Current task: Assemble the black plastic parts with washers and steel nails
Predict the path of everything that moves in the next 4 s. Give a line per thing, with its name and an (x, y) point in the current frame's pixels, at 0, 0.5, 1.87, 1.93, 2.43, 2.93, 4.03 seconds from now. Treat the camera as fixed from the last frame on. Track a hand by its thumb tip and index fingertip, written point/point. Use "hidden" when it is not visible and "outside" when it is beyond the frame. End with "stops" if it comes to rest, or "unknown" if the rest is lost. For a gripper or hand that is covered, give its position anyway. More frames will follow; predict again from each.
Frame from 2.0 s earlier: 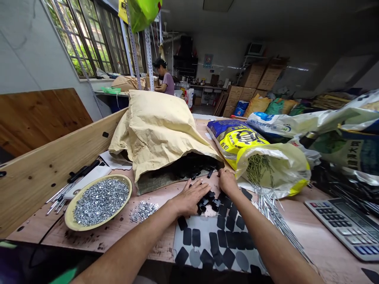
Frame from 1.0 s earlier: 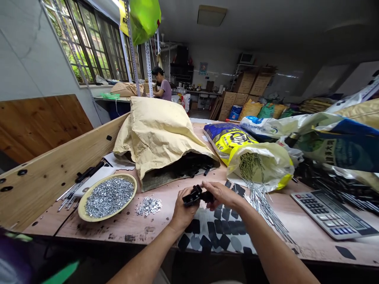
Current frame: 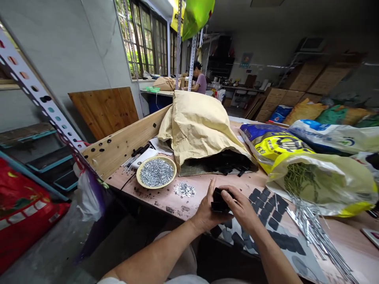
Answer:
bunch of black plastic parts: (220, 201) (195, 215) (245, 221) (245, 221) (239, 217) (244, 215) (254, 216)
handful of steel nails: hidden hidden (299, 203) (299, 202) (296, 200) (307, 207) (284, 200)
left hand: (232, 217)/(218, 182) (206, 223)/(201, 210) (254, 233)/(253, 221) (253, 233)/(252, 220) (247, 228)/(245, 216) (253, 225)/(251, 214) (256, 225)/(259, 212)
right hand: (221, 192)/(217, 190) (196, 204)/(193, 200) (290, 210)/(294, 211) (288, 209)/(292, 207) (289, 199)/(290, 197) (312, 197)/(308, 199) (284, 201)/(275, 198)

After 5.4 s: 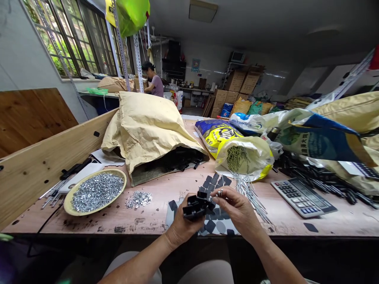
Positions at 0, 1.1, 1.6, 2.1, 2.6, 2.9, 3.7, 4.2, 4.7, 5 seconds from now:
bunch of black plastic parts: (197, 206) (201, 208) (199, 203) (198, 204) (197, 201) (191, 194) (183, 204) (182, 199) (178, 198) (175, 182)
handful of steel nails: (216, 195) (205, 189) (217, 185) (217, 190) (225, 180) (223, 183) hidden hidden hidden hidden
left hand: (205, 215)/(203, 201) (202, 218)/(204, 205) (200, 215)/(203, 202) (202, 217)/(203, 202) (199, 211)/(197, 193) (198, 212)/(196, 189) (198, 208)/(200, 187) (197, 206)/(192, 183) (189, 198)/(188, 178) (187, 194)/(187, 175)
right hand: (214, 197)/(211, 197) (202, 191)/(200, 190) (209, 189)/(208, 186) (208, 199)/(204, 185) (226, 180)/(226, 179) (223, 183)/(225, 186) (199, 195)/(193, 182) (198, 203)/(202, 176) (177, 201)/(196, 170) (177, 199)/(196, 167)

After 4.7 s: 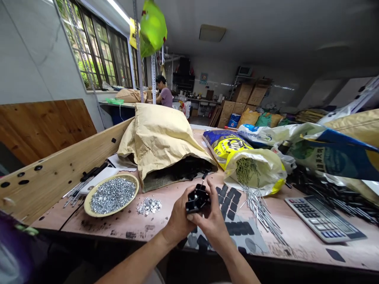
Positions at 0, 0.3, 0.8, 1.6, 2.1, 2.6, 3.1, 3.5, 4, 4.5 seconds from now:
bunch of black plastic parts: (197, 200) (194, 185) (196, 181) (198, 189) (190, 188) stops
black plastic part with nail: hidden hidden hidden hidden hidden hidden (186, 221) (184, 230) (184, 232) (186, 232)
small metal washer: hidden hidden hidden hidden hidden hidden (157, 209) (169, 218) (173, 220) (176, 222)
left hand: (201, 204)/(199, 184) (198, 200)/(198, 181) (199, 192)/(196, 175) (204, 208)/(197, 176) (153, 205)/(156, 201) (145, 215)/(150, 213) (160, 212)/(158, 214) (170, 218)/(167, 218) (175, 221)/(173, 220) (179, 223)/(175, 220)
right hand: (189, 206)/(207, 177) (190, 203)/(207, 173) (206, 195)/(214, 167) (220, 200)/(222, 189) (184, 198)/(182, 193) (177, 194)/(177, 195) (178, 216)/(176, 217) (178, 226)/(174, 226) (180, 227)/(180, 238) (182, 229)/(182, 241)

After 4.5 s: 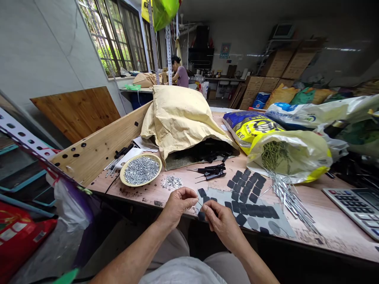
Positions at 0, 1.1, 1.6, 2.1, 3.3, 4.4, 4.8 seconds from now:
black plastic part with nail: (207, 208) (208, 215) (255, 249) hidden hidden hidden hidden
black plastic part with nail: hidden hidden hidden hidden (196, 190) (203, 201) (204, 200)
small metal washer: hidden hidden hidden hidden (182, 184) (195, 192) (195, 192)
left hand: (200, 200)/(196, 197) (185, 192)/(183, 186) (170, 190)/(174, 189) (177, 189)/(179, 192) (182, 183)/(181, 184) (197, 192)/(194, 196) (198, 190)/(194, 198)
right hand: (203, 205)/(203, 215) (213, 211)/(213, 215) (250, 249)/(250, 253) (267, 225)/(266, 219) (193, 188)/(191, 189) (203, 202)/(203, 207) (207, 201)/(206, 208)

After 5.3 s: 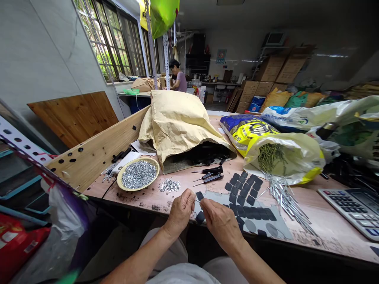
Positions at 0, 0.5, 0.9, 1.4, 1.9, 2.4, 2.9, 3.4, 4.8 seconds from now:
black plastic part with nail: (202, 204) (205, 204) (205, 205) (205, 205) (206, 206) (206, 205) (205, 202) (206, 204) (209, 205)
left hand: (196, 194)/(194, 205) (195, 195)/(195, 196) (197, 197)/(196, 198) (197, 197)/(198, 198) (198, 196)/(196, 198) (199, 195)/(197, 199) (200, 194)/(198, 197) (199, 195)/(198, 195) (205, 201)/(205, 197)

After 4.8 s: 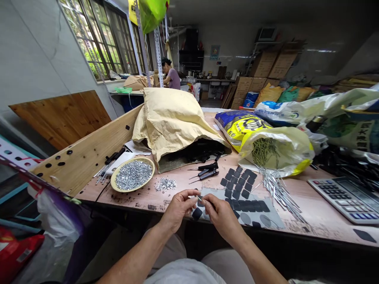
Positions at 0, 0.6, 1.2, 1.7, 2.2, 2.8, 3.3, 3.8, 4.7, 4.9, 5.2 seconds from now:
black plastic part with nail: (204, 202) (196, 215) hidden hidden hidden hidden hidden hidden hidden hidden hidden
black plastic part with nail: hidden hidden hidden hidden hidden (198, 193) (204, 199) stops
small metal washer: hidden hidden hidden hidden (172, 183) (188, 187) (193, 191) (195, 190) (195, 189) (196, 190) (197, 192)
left hand: (200, 198)/(200, 194) (171, 189)/(169, 179) (163, 195)/(165, 194) (168, 190)/(168, 192) (174, 185)/(172, 186) (190, 188)/(186, 188) (196, 191)/(193, 193) (199, 190)/(195, 194) (198, 188)/(196, 191) (199, 190)/(197, 191) (199, 192)/(199, 191)
right hand: (203, 202)/(201, 207) (201, 211)/(200, 216) unknown

